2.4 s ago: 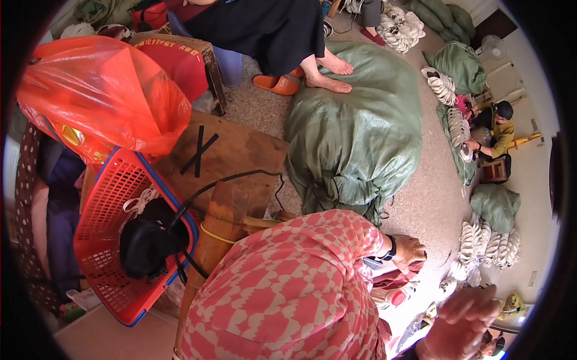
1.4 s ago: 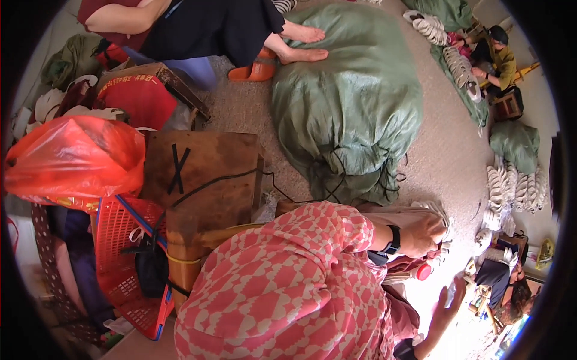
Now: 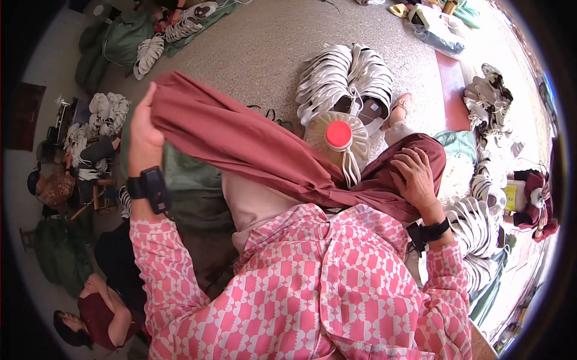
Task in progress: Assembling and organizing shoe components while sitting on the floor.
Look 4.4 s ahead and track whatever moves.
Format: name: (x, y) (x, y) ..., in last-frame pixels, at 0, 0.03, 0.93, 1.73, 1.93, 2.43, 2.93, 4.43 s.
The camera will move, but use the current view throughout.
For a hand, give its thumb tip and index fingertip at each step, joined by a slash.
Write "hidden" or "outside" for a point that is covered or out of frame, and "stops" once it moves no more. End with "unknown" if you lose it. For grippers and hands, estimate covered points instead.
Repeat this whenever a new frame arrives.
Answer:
maroon cloth: (293, 166) (292, 166) (318, 190) (316, 190) (316, 190) (325, 188) (331, 183) (349, 171)
left hand: (153, 83)/(167, 83) (140, 83)/(154, 82) (257, 133)/(256, 123) (238, 162)/(248, 163) (238, 164)/(253, 166) (263, 225)/(257, 211) (248, 240)/(249, 239) (382, 202)/(367, 186)
right hand: (396, 174)/(397, 163) (395, 176)/(396, 165) (399, 184)/(401, 171) (400, 188)/(401, 171) (398, 189)/(398, 172) (389, 218)/(394, 200) (398, 221)/(403, 213) (420, 191)/(424, 181)

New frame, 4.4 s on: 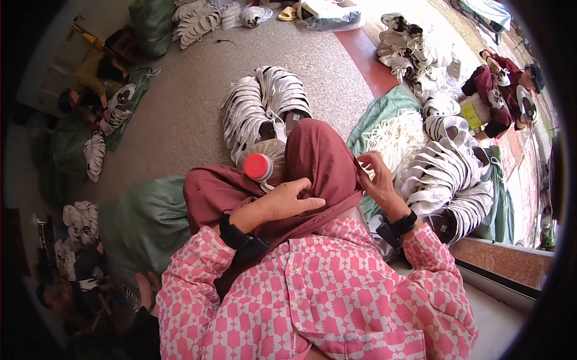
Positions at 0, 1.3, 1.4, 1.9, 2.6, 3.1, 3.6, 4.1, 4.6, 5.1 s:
maroon cloth: (293, 189) (266, 218) (271, 214) stops
tied bundle of white shoe uppers: (264, 108) (264, 108) (264, 108) (271, 117) (269, 99) (408, 79) (443, 156) (442, 177) (498, 176) (448, 204)
left hand: (322, 204)/(306, 196) (212, 187)/(208, 169) (211, 199)/(204, 184) (201, 200)/(199, 187) (195, 196)/(196, 185) (205, 181)/(204, 175) (202, 173)/(199, 171) (213, 162)/(210, 160) (214, 159)/(211, 157) (205, 163)/(203, 161)
right hand: (362, 173)/(361, 162) (326, 110)/(323, 107) (306, 112)/(302, 110) (281, 138)/(279, 135) (265, 80)/(270, 80) (433, 41)/(430, 40) (473, 110)/(488, 128) (489, 172)/(498, 155) (522, 181)/(529, 171) (491, 212)/(491, 210)

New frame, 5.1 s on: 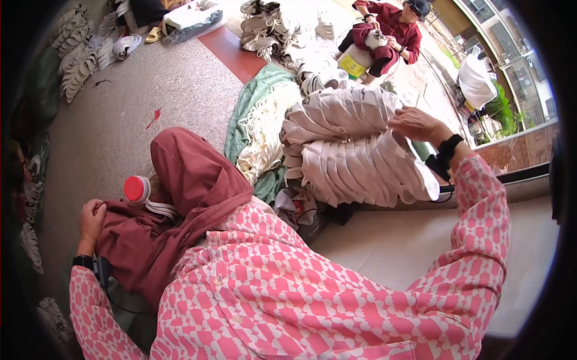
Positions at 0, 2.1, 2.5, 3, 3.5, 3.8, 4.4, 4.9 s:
tied bundle of white shoe uppers: (352, 144) (347, 148) (349, 149) (343, 149) (343, 149) (347, 147) (348, 133) (347, 132)
right hand: (401, 128)/(400, 127) (400, 227)/(400, 220) (386, 218)/(387, 213) (352, 240)/(356, 239) (341, 189)/(335, 192) (363, 190)/(349, 189) (370, 159)/(370, 161) (394, 146)/(392, 156)

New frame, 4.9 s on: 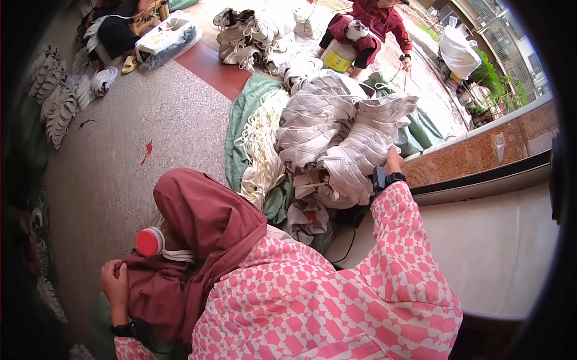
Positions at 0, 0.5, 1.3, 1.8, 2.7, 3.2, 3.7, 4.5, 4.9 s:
tied bundle of white shoe uppers: (341, 137) (335, 131) (336, 123) (339, 113) (343, 120) (361, 93) (423, 72) (437, 82) (369, 128)
right hand: (390, 144)/(389, 153) (381, 133)/(398, 138) (298, 164)/(301, 157) (332, 118)/(335, 115) (350, 140)/(351, 138) (396, 70)/(395, 67) (472, 44)/(471, 44) (494, 66)/(491, 62) (376, 138)/(374, 136)

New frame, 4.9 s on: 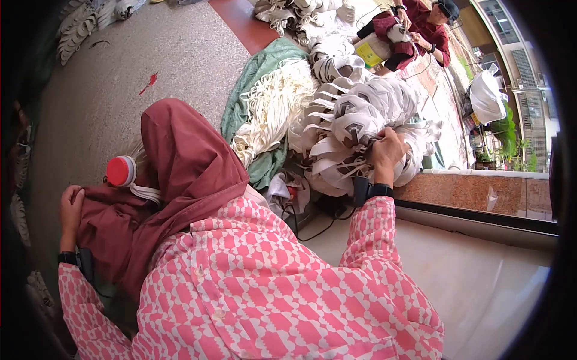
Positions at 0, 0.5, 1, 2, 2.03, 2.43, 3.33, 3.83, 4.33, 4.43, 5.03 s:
tied bundle of white shoe uppers: (383, 126) (381, 134) (380, 129) (369, 125) (371, 125) (367, 124) (371, 129) stops
right hand: (387, 138)/(385, 136) (412, 155)/(413, 152) (414, 139)/(418, 135) (387, 133)/(397, 132) (379, 139)/(388, 136) (387, 134)/(389, 129) (365, 156)/(374, 165) (362, 144)/(377, 139) (383, 151)/(398, 141) (374, 149)/(390, 138) (381, 146)/(394, 141)

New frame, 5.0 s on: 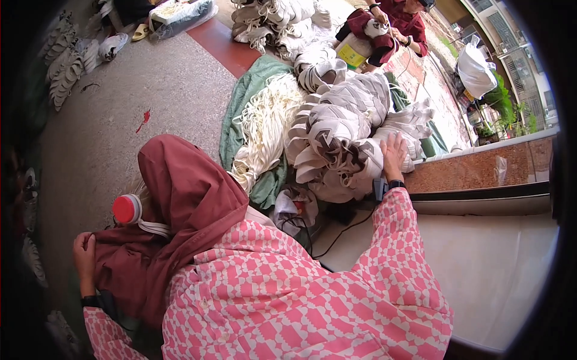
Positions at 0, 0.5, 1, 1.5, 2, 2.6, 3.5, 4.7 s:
right hand: (380, 143)/(392, 135) (308, 145)/(315, 115) (324, 133)/(325, 109) (328, 127)/(332, 104) (318, 134)/(325, 109) unknown

